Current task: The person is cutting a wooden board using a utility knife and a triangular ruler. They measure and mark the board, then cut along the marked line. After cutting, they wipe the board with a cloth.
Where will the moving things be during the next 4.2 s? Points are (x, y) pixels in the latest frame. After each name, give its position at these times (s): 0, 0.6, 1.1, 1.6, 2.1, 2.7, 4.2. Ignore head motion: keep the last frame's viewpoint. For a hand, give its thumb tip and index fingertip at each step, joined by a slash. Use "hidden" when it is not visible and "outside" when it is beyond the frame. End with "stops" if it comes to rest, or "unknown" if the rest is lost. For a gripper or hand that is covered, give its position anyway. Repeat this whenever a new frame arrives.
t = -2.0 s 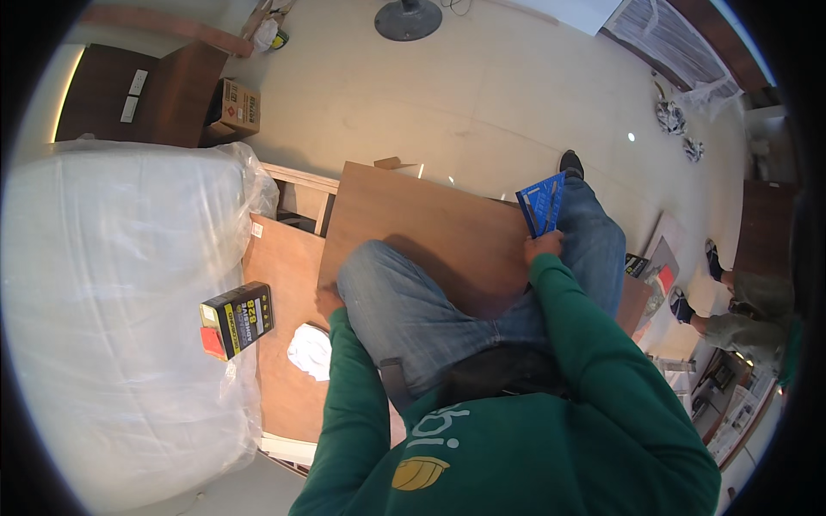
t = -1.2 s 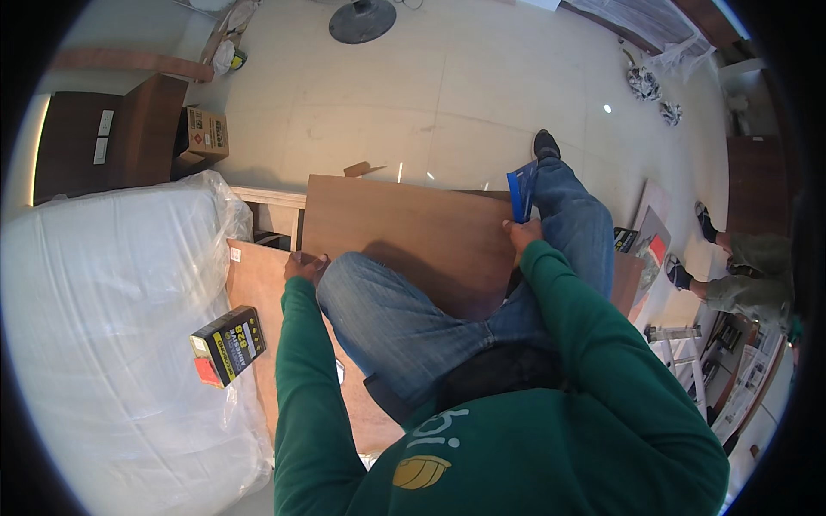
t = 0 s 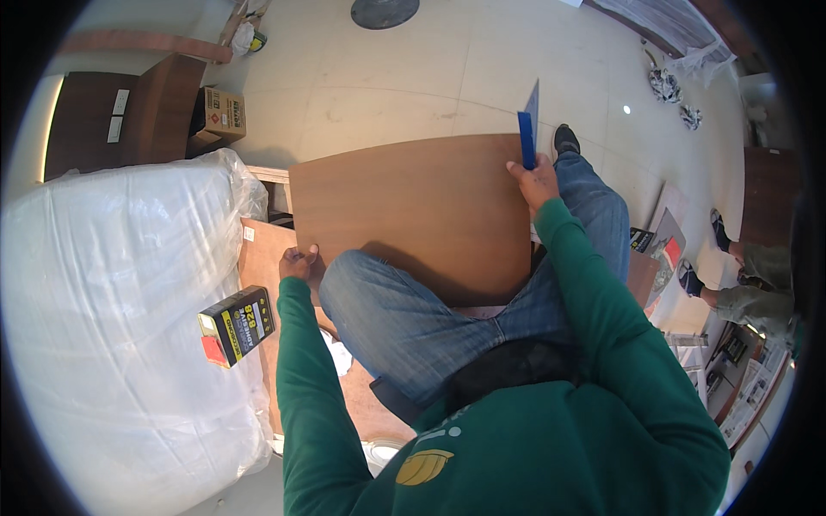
brown laminated wooden board: (416, 219) (404, 214) (406, 237) (408, 241) (413, 233) (386, 217) (382, 215)
blue triangular ruler: (529, 129) (419, 74) (412, 97) (423, 106) (464, 125) (418, 96) (593, 126)
left hand: (315, 248)/(306, 252) (336, 309)/(336, 308) (375, 352)/(376, 351) (375, 350)/(377, 351) (358, 327)/(359, 329) (341, 312)/(344, 316) (298, 251)/(287, 247)
right hand: (510, 164)/(523, 157) (430, 116)/(445, 100) (432, 135)/(441, 119) (434, 146)/(442, 133) (468, 163)/(477, 153) (430, 139)/(439, 127) (566, 163)/(567, 156)

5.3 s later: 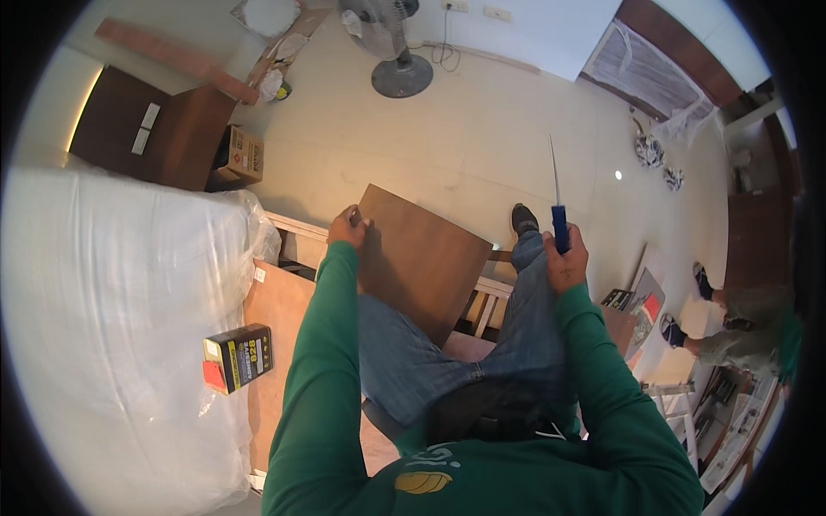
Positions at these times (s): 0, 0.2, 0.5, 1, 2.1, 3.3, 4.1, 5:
brown laminated wooden board: (413, 262) (419, 260) (423, 256) (420, 259) (412, 268) (378, 291) (461, 144) (259, 112)
blue triangular ruler: (558, 206) (571, 210) (578, 210) (566, 212) (494, 207) (442, 165) (483, 3) outside
left hand: (366, 220)/(353, 207) (373, 197)/(366, 188) (376, 193)/(371, 190) (388, 196)/(367, 190) (356, 211)/(333, 212) (306, 372)/(300, 366) (411, 317)/(389, 315) (225, 342)/(232, 356)
right hand: (546, 234)/(556, 226) (558, 234)/(567, 227) (562, 237)/(570, 232) (557, 241)/(561, 234) (491, 232)/(493, 233) (443, 201)/(451, 198) (503, 46)/(503, 43) outside

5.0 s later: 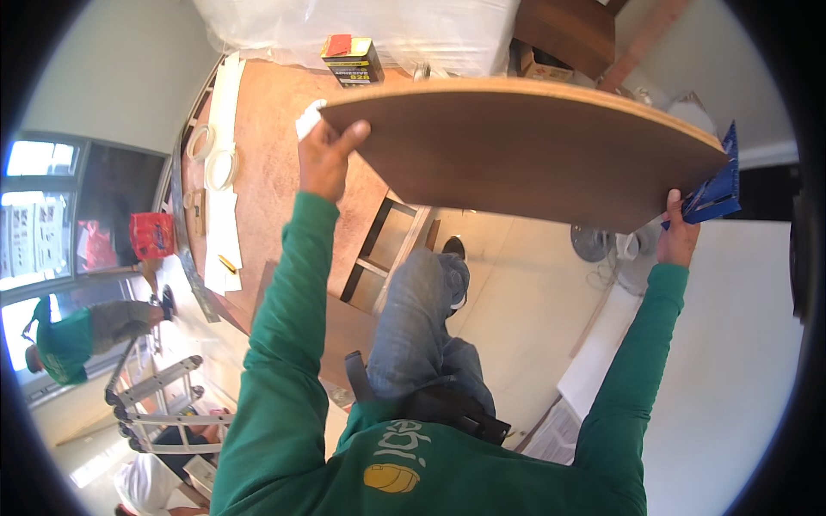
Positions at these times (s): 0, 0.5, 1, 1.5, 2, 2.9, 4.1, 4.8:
brown laminated wooden board: (523, 152) (449, 219) (435, 219) (457, 225) (437, 222) (425, 219) stops
blue triangular ruler: (719, 184) (541, 123) (466, 114) (500, 106) (471, 124) (451, 122) (455, 128) (453, 129)
left hand: (366, 121)/(357, 115) (366, 284)/(362, 282) (380, 280)/(376, 284) (407, 305)/(395, 308) (387, 280)/(384, 285) (371, 262)/(368, 282) (377, 269)/(372, 286) (373, 267)/(366, 283)
right hand: (672, 190)/(679, 185) (528, 157)/(536, 144) (473, 144)/(480, 137) (506, 144)/(506, 131) (476, 149)/(484, 142) (452, 146)/(463, 139) (457, 151)/(466, 144) (456, 151)/(465, 145)

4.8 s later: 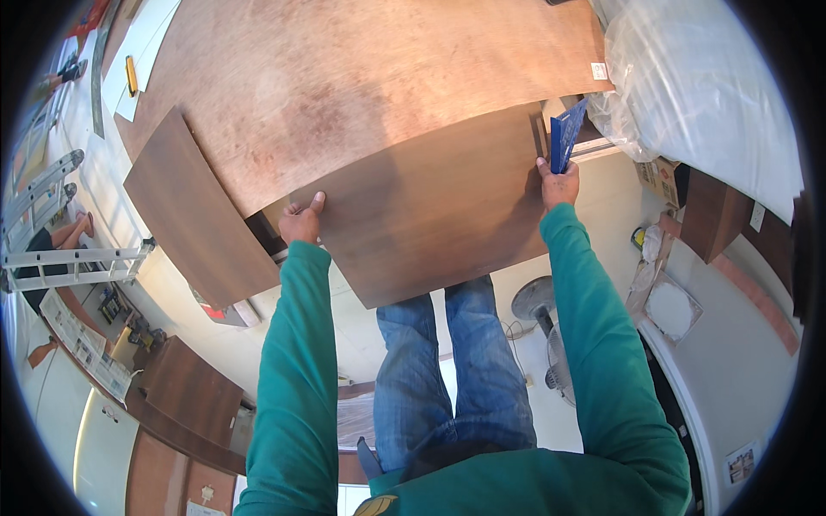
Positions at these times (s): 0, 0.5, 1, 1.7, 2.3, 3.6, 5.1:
brown laminated wooden board: (426, 206) (441, 200) (446, 203) (451, 209) (437, 199) (443, 192) (479, 251)
blue triangular ruler: (564, 135) (560, 131) (575, 290) (465, 362) (443, 335) (446, 349) (407, 374)
left hand: (318, 199)/(296, 206) (412, 240)/(392, 179) (401, 238)/(385, 173) (418, 210)/(399, 150) (455, 205)/(423, 163) (458, 196)/(477, 146) (492, 233)/(512, 224)
right hand: (539, 159)/(552, 162) (541, 160)/(557, 167) (549, 288)/(548, 292) (439, 376)/(444, 379) (422, 365)/(438, 363) (417, 360)/(427, 366) (391, 364)/(395, 374)

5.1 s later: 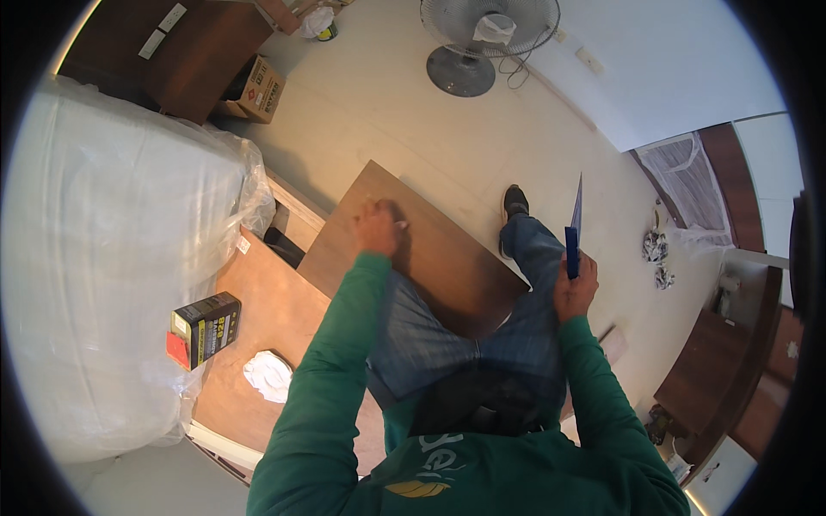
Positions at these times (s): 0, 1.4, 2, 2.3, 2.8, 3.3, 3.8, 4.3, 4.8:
blue triangular ruler: (574, 235) (446, 224) (408, 205) (411, 204) (407, 196) (411, 206) (422, 229) (425, 232) (432, 230)
left hand: (404, 226)/(388, 212) (388, 179)/(387, 161) (388, 182)/(393, 178) (388, 184)/(396, 177) (381, 191)/(397, 177) (375, 198)/(390, 173) (392, 199)/(387, 187) (391, 218)/(394, 200) (419, 221)/(399, 199)
right hand: (565, 262)/(578, 248) (468, 260)/(470, 228) (427, 236)/(426, 224) (429, 236)/(426, 223) (425, 229)/(425, 224) (429, 244)/(432, 226) (447, 269)/(446, 240) (449, 268)/(449, 244) (460, 265)/(451, 238)

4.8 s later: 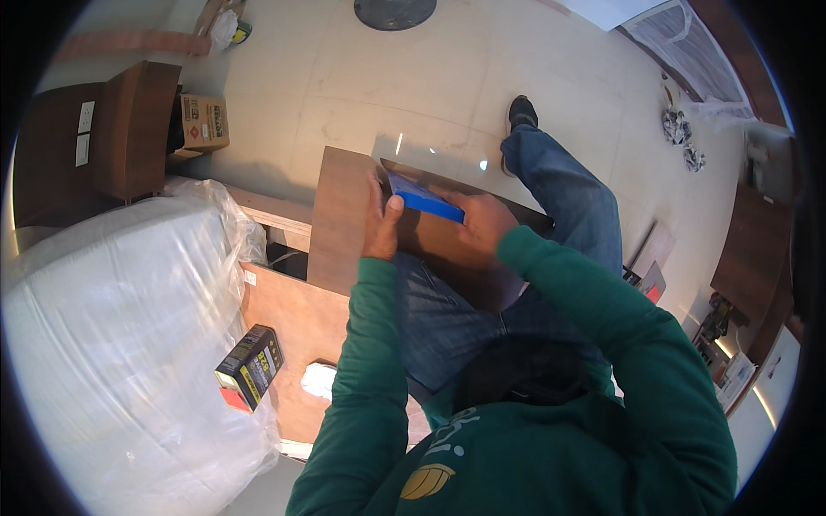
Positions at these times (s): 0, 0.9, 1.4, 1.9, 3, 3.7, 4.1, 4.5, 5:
blue triangular ruler: (418, 197) (419, 197) (419, 189) (427, 206) (419, 194) (436, 207) (437, 203) (436, 204) (462, 220)
left hand: (396, 199)/(373, 174) (396, 198)/(374, 180) (401, 198)/(378, 187) (403, 224)/(379, 188) (404, 193)/(382, 184) (430, 220)/(398, 177) (426, 200)/(384, 177) (425, 204)/(390, 177) (442, 198)/(422, 186)
right hand: (463, 225)/(444, 197) (463, 224)/(442, 197) (461, 218)/(444, 186) (470, 235)/(456, 201) (456, 223)/(440, 192) (479, 236)/(463, 211) (475, 228)/(462, 214) (474, 232)/(463, 209) (497, 246)/(483, 217)

